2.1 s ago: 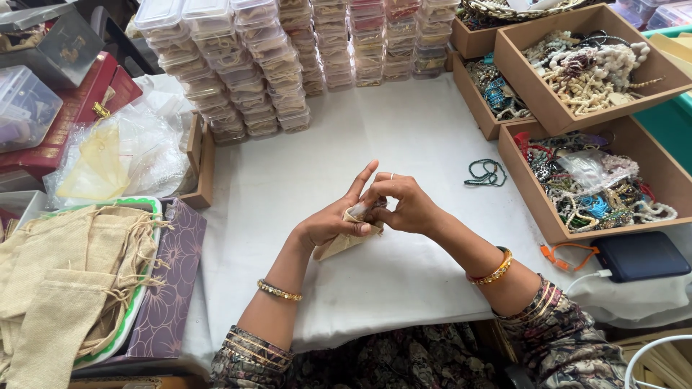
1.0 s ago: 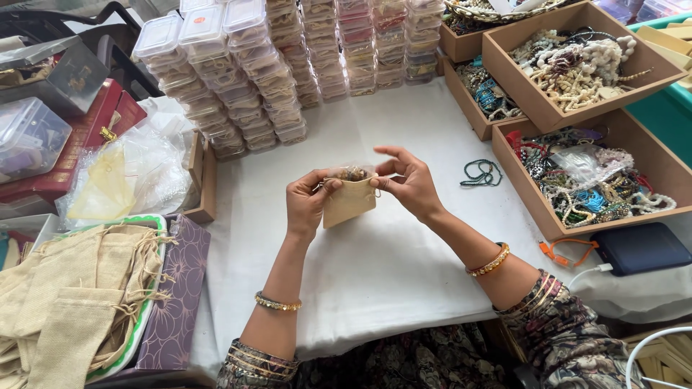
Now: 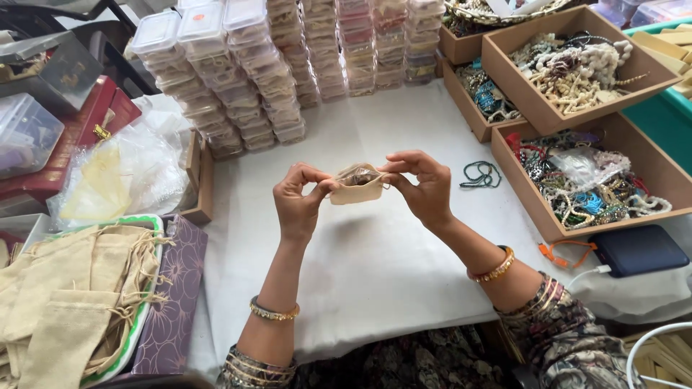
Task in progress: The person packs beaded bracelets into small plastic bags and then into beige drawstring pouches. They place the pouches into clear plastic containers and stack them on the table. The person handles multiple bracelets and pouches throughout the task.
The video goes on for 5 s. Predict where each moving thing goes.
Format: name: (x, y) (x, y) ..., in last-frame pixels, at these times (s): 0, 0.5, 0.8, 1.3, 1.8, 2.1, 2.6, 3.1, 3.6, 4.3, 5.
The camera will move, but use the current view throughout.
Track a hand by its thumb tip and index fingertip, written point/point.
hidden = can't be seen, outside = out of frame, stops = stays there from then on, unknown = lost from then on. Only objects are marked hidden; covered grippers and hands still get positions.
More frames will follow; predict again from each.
beige drawstring pouch: (357, 190) (351, 196) (356, 192) (345, 207) (379, 204) (369, 193) (355, 202) (346, 202) (339, 207) (355, 176) (345, 200)
left hand: (337, 177)/(328, 179) (326, 173)/(325, 178) (329, 174)/(324, 180) (334, 175)/(335, 181) (318, 167)/(324, 164) (324, 168)/(332, 160) (340, 176)/(337, 176) (325, 174)/(321, 177) (325, 177)/(324, 176) (307, 170)/(305, 154) (341, 182)/(340, 180)
right hand: (381, 171)/(387, 155) (380, 174)/(386, 164) (380, 175)/(387, 163) (357, 203)/(356, 182) (369, 179)/(374, 174) (365, 173)/(371, 169) (361, 183)/(365, 175) (358, 180)/(363, 173) (345, 207)/(340, 186) (361, 168)/(358, 157) (350, 180)/(345, 159)

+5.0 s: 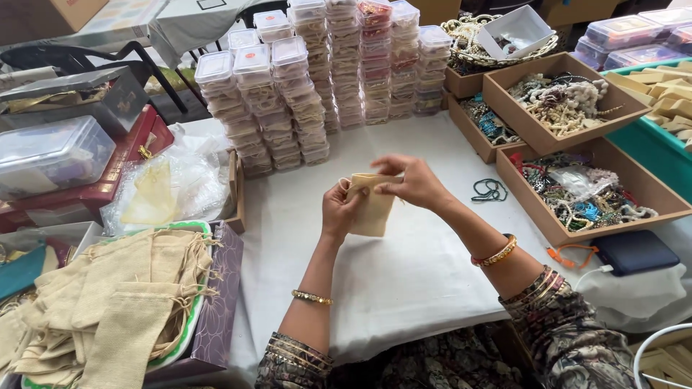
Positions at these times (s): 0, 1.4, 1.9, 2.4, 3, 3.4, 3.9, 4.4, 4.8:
beige drawstring pouch: (371, 205) (373, 213) (373, 208) (388, 217) (369, 211) (368, 188) (381, 214) stops
left hand: (366, 190)/(365, 189) (378, 207)/(374, 202) (371, 215)/(363, 195) (387, 225)/(384, 205) (375, 207)/(367, 196) (364, 198)/(352, 183) (375, 223)/(378, 209) (371, 220)/(365, 216) (366, 212)/(355, 215)
right hand: (378, 186)/(374, 167) (376, 205)/(374, 209) (377, 198)/(376, 191) (376, 199)/(373, 193) (373, 207)/(367, 176) (375, 187)/(378, 181) (394, 218)/(393, 212) (387, 221)/(391, 218) (381, 215)/(376, 187)

